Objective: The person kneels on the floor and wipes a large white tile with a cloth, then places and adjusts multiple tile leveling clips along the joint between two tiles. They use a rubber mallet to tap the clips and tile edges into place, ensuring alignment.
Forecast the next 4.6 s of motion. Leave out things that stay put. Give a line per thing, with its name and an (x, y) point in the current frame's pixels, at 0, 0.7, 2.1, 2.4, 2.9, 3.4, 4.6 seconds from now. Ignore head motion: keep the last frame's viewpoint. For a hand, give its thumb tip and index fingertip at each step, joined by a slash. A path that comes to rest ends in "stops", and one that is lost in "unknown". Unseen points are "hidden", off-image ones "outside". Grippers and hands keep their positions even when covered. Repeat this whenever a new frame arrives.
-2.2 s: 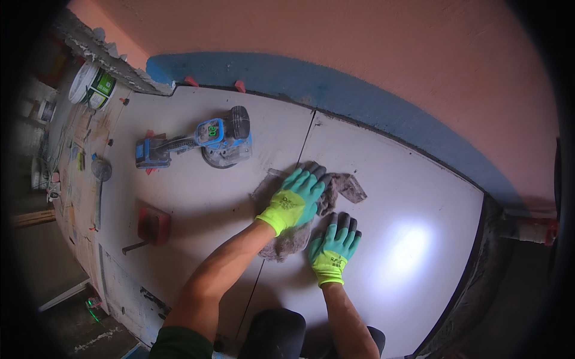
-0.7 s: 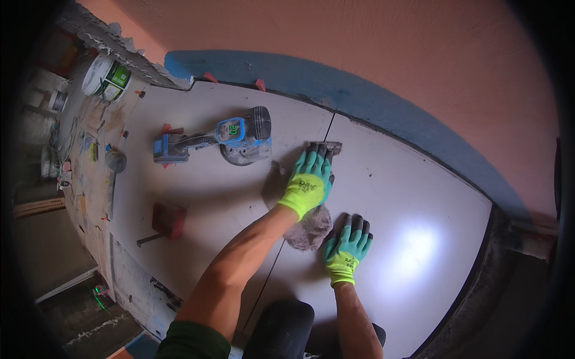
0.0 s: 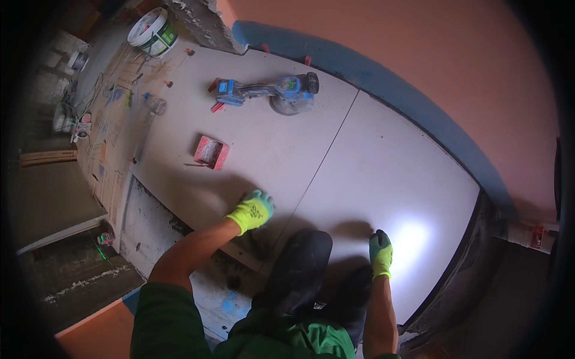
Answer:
gray-brown cloth: (256, 220) (240, 199) (225, 200) stops
red plastic wedge: (216, 106) (216, 106) (216, 106) (216, 106) (216, 108) (275, 129) (375, 91)
left hand: (263, 215)/(264, 210) (255, 213)/(257, 190) (242, 204)/(239, 195) (245, 205)/(240, 194) (253, 199)/(248, 185) (248, 203)/(244, 188) (242, 204)/(237, 199)
right hand: (375, 236)/(378, 231) (389, 252)/(387, 245) (370, 143)/(386, 136) (355, 152)/(370, 142) (232, 123)/(229, 107) (291, 141)/(292, 136) (373, 92)/(378, 103)

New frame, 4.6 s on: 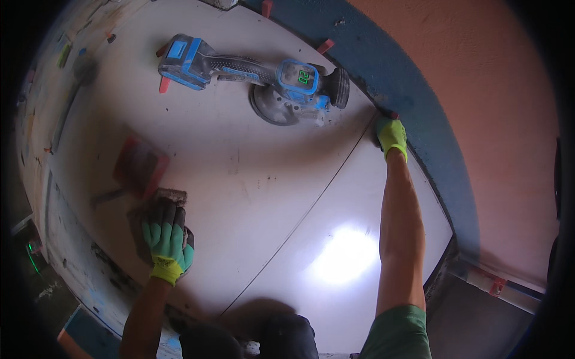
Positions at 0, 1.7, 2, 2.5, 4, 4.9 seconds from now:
left hand: (184, 238)/(177, 231) (193, 220)/(186, 198) (230, 264)/(218, 247) (281, 315)/(281, 304) (273, 318)/(276, 304) (269, 319)/(273, 305)
right hand: (384, 113)/(384, 127) (313, 224)/(322, 226) (316, 228)/(321, 223) (419, 254)/(426, 241) (406, 276)/(417, 263) (383, 281)/(392, 270)

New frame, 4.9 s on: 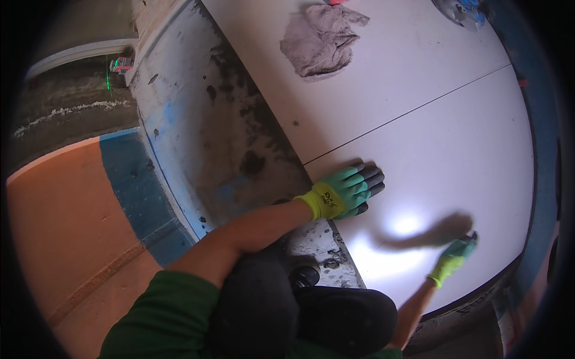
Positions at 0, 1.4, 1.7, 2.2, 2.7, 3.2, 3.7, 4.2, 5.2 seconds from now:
red plastic wedge: hidden outside outside outside outside outside (470, 65) (507, 189) (509, 139)
left hand: (362, 206)/(377, 188) (449, 123)/(459, 100) (467, 119)/(477, 97) (465, 120)/(474, 98) (469, 122)/(477, 101) (469, 121)/(480, 105) (462, 121)/(472, 103) (449, 107)/(464, 86) (464, 117)/(474, 96)
right hand: (469, 241)/(478, 235) (410, 169)/(444, 156) (406, 173)/(435, 164) (520, 94)/(511, 95) (514, 98)/(509, 101) (379, 7)/outside outside (507, 189)/(511, 182) (517, 147)/(516, 139)

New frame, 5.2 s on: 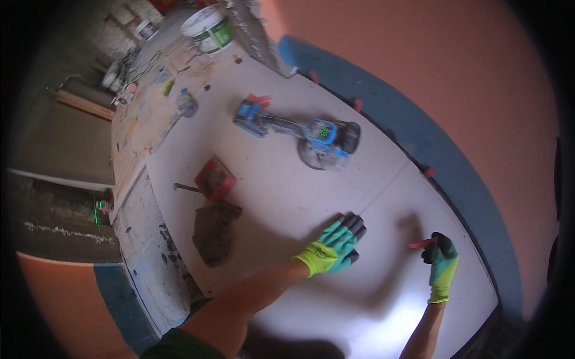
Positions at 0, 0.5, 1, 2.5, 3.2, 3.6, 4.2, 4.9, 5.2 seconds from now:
red plastic wedge: (421, 243) (338, 210) stops
red plastic wedge: hidden (258, 100) (260, 107) (485, 328) (495, 296) (498, 295) (501, 299) (500, 295) hidden
left hand: (354, 253)/(362, 229) (360, 262)/(367, 237) (368, 267)/(377, 242) (400, 328)/(413, 311) (393, 331)/(407, 313) (393, 331)/(406, 313) (394, 333)/(408, 314) (395, 333)/(410, 315) (397, 333)/(412, 316)
right hand: (435, 244)/(434, 235) (347, 194)/(353, 183) (267, 113)/(266, 107) (485, 333)/(480, 323) (496, 295)/(495, 292) (497, 294)/(493, 293) (496, 303)/(497, 294) (498, 293)/(494, 291) (499, 296)/(493, 300)

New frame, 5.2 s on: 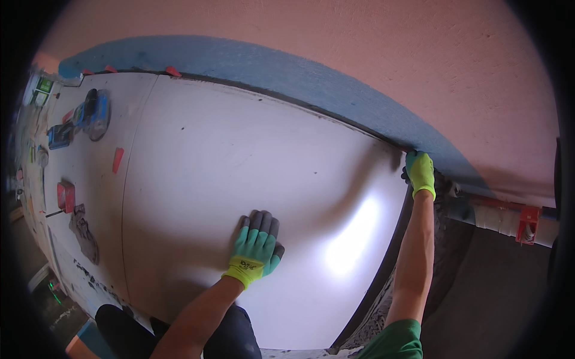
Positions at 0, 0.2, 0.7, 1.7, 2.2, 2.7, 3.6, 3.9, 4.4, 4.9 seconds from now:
left hand: (276, 246)/(274, 221) (275, 246)/(274, 220) (275, 246)/(273, 219) (203, 292)/(197, 274) (179, 303)/(164, 287) (240, 260)/(243, 238) (249, 251)/(246, 231) (247, 254)/(246, 235) (261, 247)/(255, 225) (189, 283)/(176, 270)
right hand: (412, 149)/(407, 157) (407, 148)/(400, 160) (399, 147)/(396, 156) (297, 245)/(290, 250) (284, 244)/(284, 254) (265, 264)/(259, 269) (409, 144)/(408, 152) (405, 150)/(406, 159) (345, 191)/(336, 188) (323, 195)/(310, 199)

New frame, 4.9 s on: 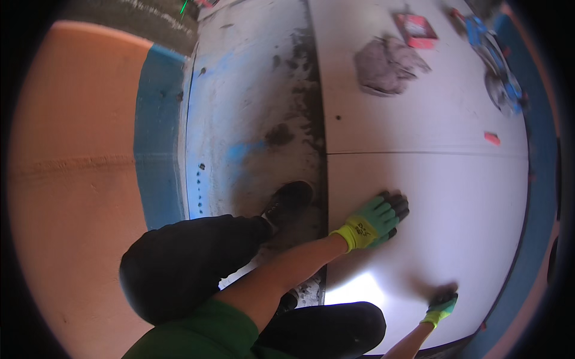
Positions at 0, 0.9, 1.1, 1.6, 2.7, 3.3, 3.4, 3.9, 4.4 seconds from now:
red plastic wedge: (532, 176) (532, 176) (532, 176) (532, 176) (528, 186) hidden hidden hidden (525, 198)
left hand: (397, 233)/(407, 216) (382, 225)/(395, 204) (380, 226)/(391, 208) (367, 223)/(381, 211) (363, 226)/(368, 216) stops
right hand: (457, 293)/(453, 286) (449, 217)/(465, 213) (485, 244)/(495, 241) (525, 210)/(521, 220) (526, 199)/(526, 204) (529, 185)/(523, 191) (529, 185)/(523, 193) (528, 205)/(521, 212) (525, 204)/(520, 217)

